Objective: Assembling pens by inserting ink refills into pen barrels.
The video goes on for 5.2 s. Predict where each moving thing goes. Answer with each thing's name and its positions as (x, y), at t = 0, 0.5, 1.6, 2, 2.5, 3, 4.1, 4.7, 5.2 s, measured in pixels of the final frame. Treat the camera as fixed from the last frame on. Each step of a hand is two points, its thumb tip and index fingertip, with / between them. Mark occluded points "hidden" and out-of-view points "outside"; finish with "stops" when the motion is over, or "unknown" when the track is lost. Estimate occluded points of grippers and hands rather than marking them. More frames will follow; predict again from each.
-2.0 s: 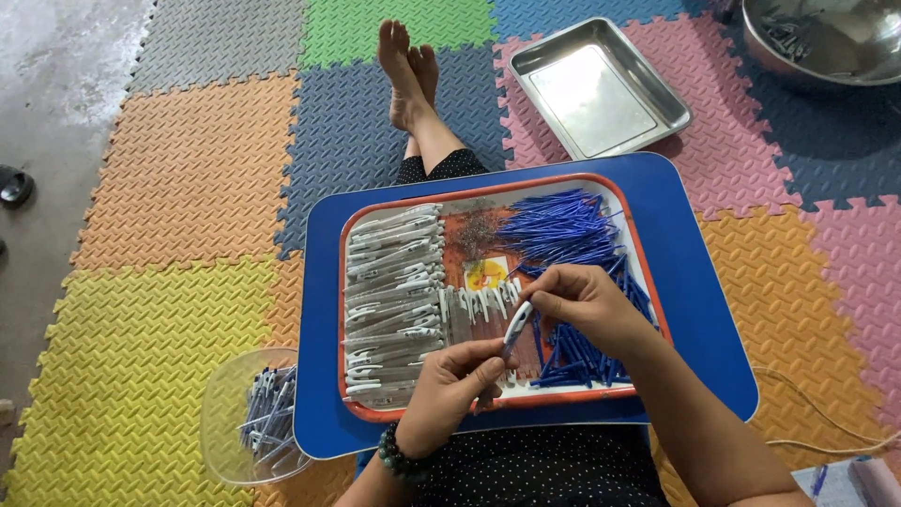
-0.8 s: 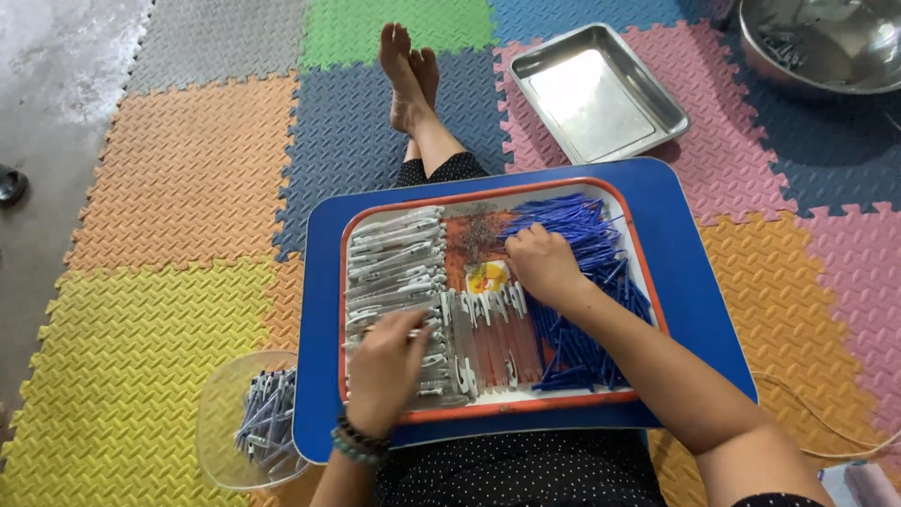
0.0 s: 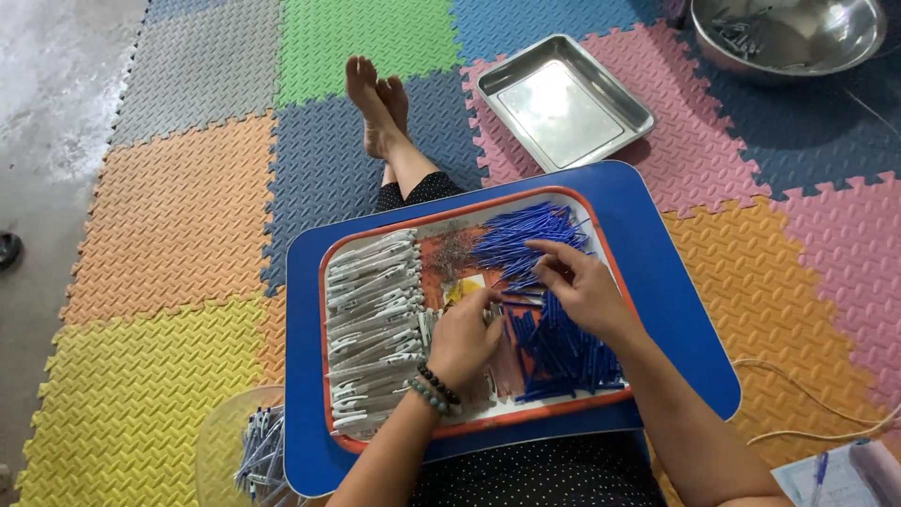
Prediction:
clear pen barrel with white clip: (496, 315) (495, 348) (454, 344) (462, 348) (467, 353) (481, 356) (475, 368) (476, 363) (472, 361)
thin blue ink refill: hidden hidden (529, 267) (519, 282) (509, 314) (492, 322) hidden hidden hidden
left hand: (499, 321)/(497, 301) (502, 363)/(501, 342) (459, 357)/(451, 319) (472, 362)/(461, 323) (475, 365)/(470, 332) (486, 367)/(488, 336) (480, 377)/(478, 335) (476, 379)/(486, 354) (475, 376)/(482, 353)
right hand: (537, 274)/(527, 246) (500, 342)/(495, 324) (556, 263)/(550, 251) (557, 270)/(567, 243) (550, 298)/(557, 282) (516, 323)/(504, 310) (506, 288)/(497, 278) (498, 314)/(492, 293) (506, 304)/(496, 293)

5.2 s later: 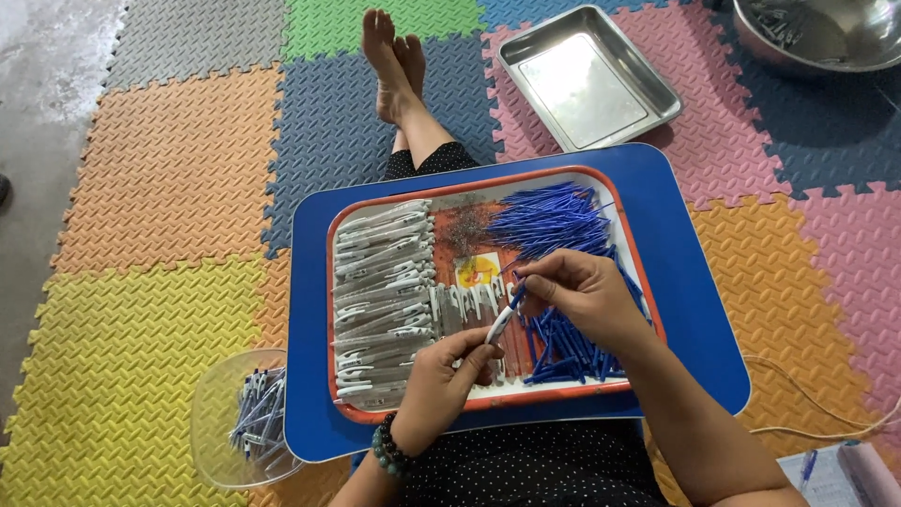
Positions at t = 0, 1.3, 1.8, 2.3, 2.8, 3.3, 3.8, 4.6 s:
dark blue pen plunger: (518, 294) (524, 310) (524, 319) hidden hidden hidden hidden hidden
left hand: (491, 356)/(498, 333) (486, 357)/(497, 339) (484, 357)/(494, 341) (474, 355)/(483, 338) (475, 356)/(485, 338) (476, 352)/(478, 329) (474, 357)/(480, 335) (477, 357)/(484, 335)
right hand: (529, 285)/(519, 273) (540, 299)/(539, 295) (535, 316)/(533, 312) (537, 305)/(530, 298) (528, 302)/(540, 318) (530, 293)/(540, 323) (527, 300)/(540, 326) (530, 293)/(541, 321)

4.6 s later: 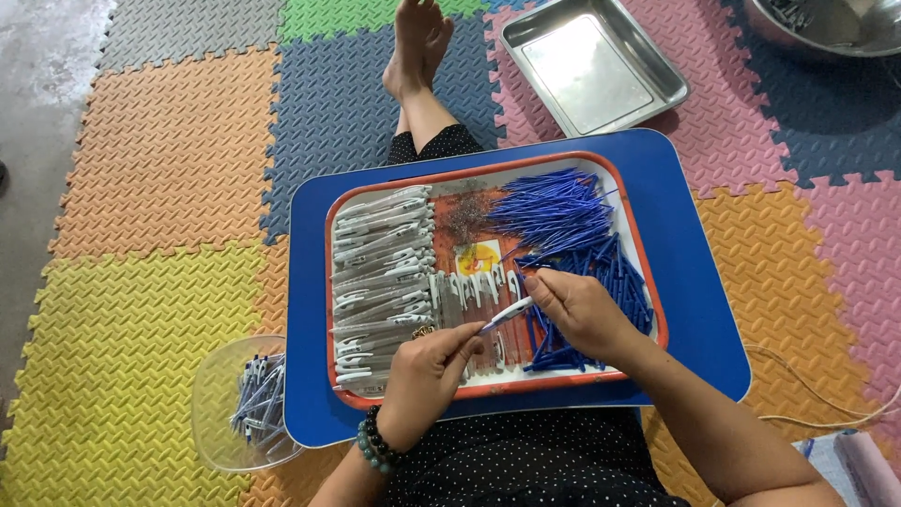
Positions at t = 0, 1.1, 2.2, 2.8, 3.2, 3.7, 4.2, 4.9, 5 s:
clear pen barrel with white clip: hidden hidden hidden (489, 319) (488, 325) (465, 322) (475, 332) (487, 344) (487, 344)
thin blue ink refill: hidden hidden hidden hidden hidden hidden (518, 247) (522, 268) (519, 275)
left hand: (477, 347)/(484, 324) (227, 378)/(212, 366) (503, 309)/(495, 301) (491, 330)/(488, 321) (484, 338)/(483, 324) (463, 331)/(464, 316) (477, 345)/(478, 313) (490, 351)/(497, 323) (491, 349)/(498, 323)
right hand: (531, 282)/(542, 311) (534, 245)/(536, 240) (497, 241)/(498, 232) (503, 281)/(499, 262) (498, 308)/(493, 298) (534, 286)/(524, 284) (516, 278)/(529, 216) (520, 295)/(551, 223) (517, 299)/(543, 230)

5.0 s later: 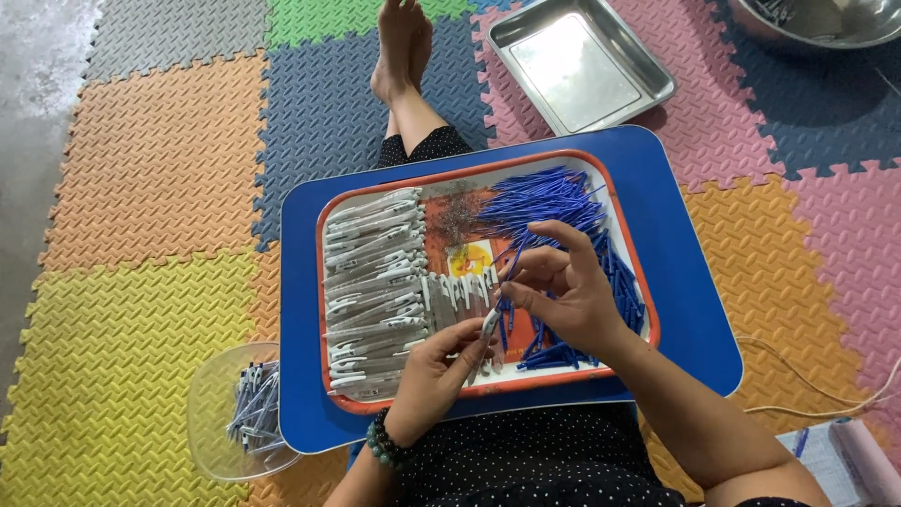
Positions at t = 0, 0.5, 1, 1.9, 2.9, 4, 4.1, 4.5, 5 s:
clear pen barrel with white clip: (481, 344) (486, 343) (459, 330) (444, 329) (469, 346) stops
dark blue pen plunger: hidden hidden hidden (666, 298) (492, 310) (493, 312) (492, 310) hidden hidden
left hand: (485, 349)/(492, 323) (487, 353)/(495, 326) (461, 343)/(461, 311) (458, 351)/(453, 317) (469, 364)/(476, 335) (459, 362)/(468, 343) stops
right hand: (510, 299)/(533, 229) (520, 303)/(512, 286) (596, 350)/(608, 297) (677, 294)/(682, 283) (512, 321)/(499, 309) (498, 310)/(489, 306) (496, 311)/(493, 307) (495, 310)/(492, 308) (488, 302)/(508, 318)

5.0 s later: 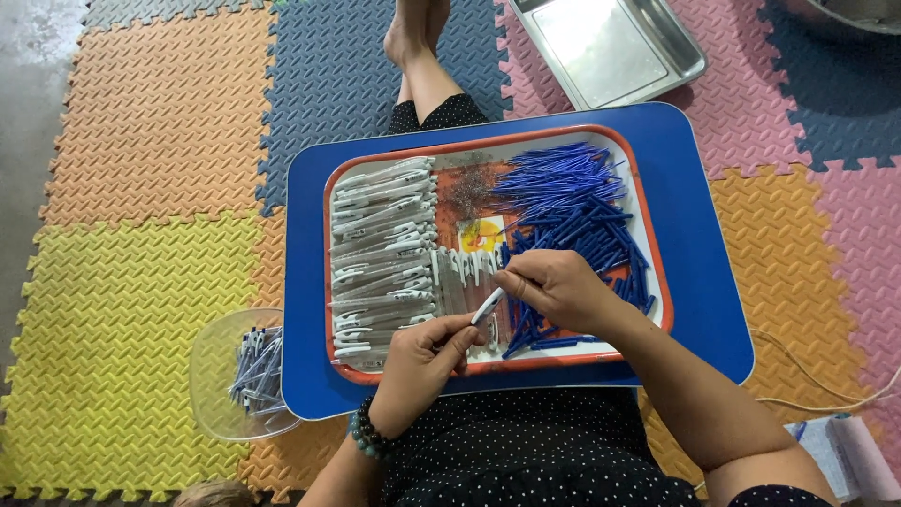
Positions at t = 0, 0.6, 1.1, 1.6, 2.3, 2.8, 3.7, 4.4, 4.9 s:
clear pen barrel with white clip: (476, 320) (445, 308) hidden hidden hidden hidden hidden hidden hidden
clear pen barrel with white clip: hidden hidden hidden hidden hidden (479, 285) (482, 299) (477, 307) (479, 306)
left hand: (473, 339)/(482, 319) (442, 329)/(450, 307) (218, 364)/(199, 356) (440, 300)/(436, 294) (439, 277)/(425, 282) (477, 294)/(479, 290) (483, 308)/(479, 296) (492, 326)/(482, 298) (491, 326)/(483, 297)
right hand: (501, 279)/(521, 296) (501, 250)/(510, 268) (472, 229)/(487, 215) (509, 219)/(504, 212) (504, 224)/(492, 216) (500, 247)/(492, 232) (495, 292)/(487, 276) (562, 209)/(562, 200) (545, 228)/(541, 216)

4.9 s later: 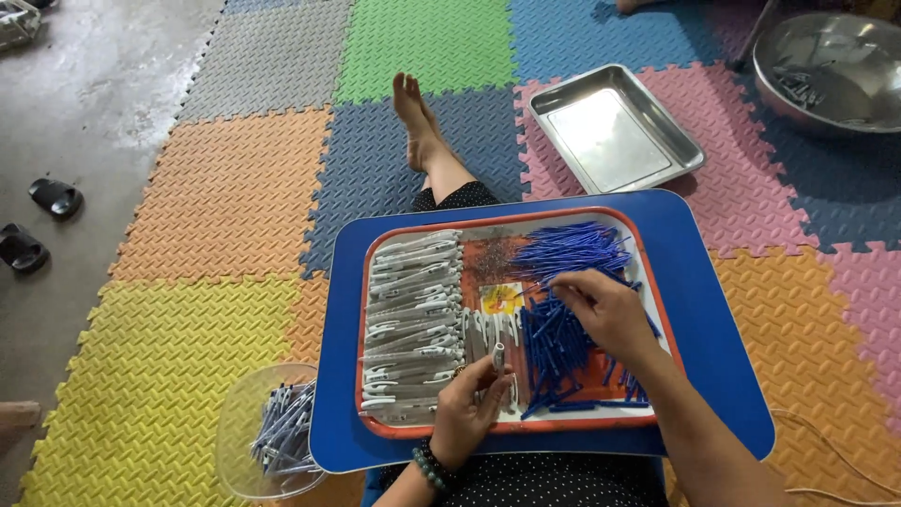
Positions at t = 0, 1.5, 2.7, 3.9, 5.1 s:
clear pen barrel with white clip: (497, 365) (507, 383) (507, 368) (508, 370) (514, 367)
thin blue ink refill: (541, 289) (526, 353) hidden hidden hidden
left hand: (508, 385)/(501, 356) (509, 398)/(511, 374) (512, 388)/(513, 362) (503, 389)/(510, 370) (504, 385)/(517, 373)
right hand: (559, 295)/(555, 283) (547, 358)/(530, 335) (549, 337)/(541, 328) stops

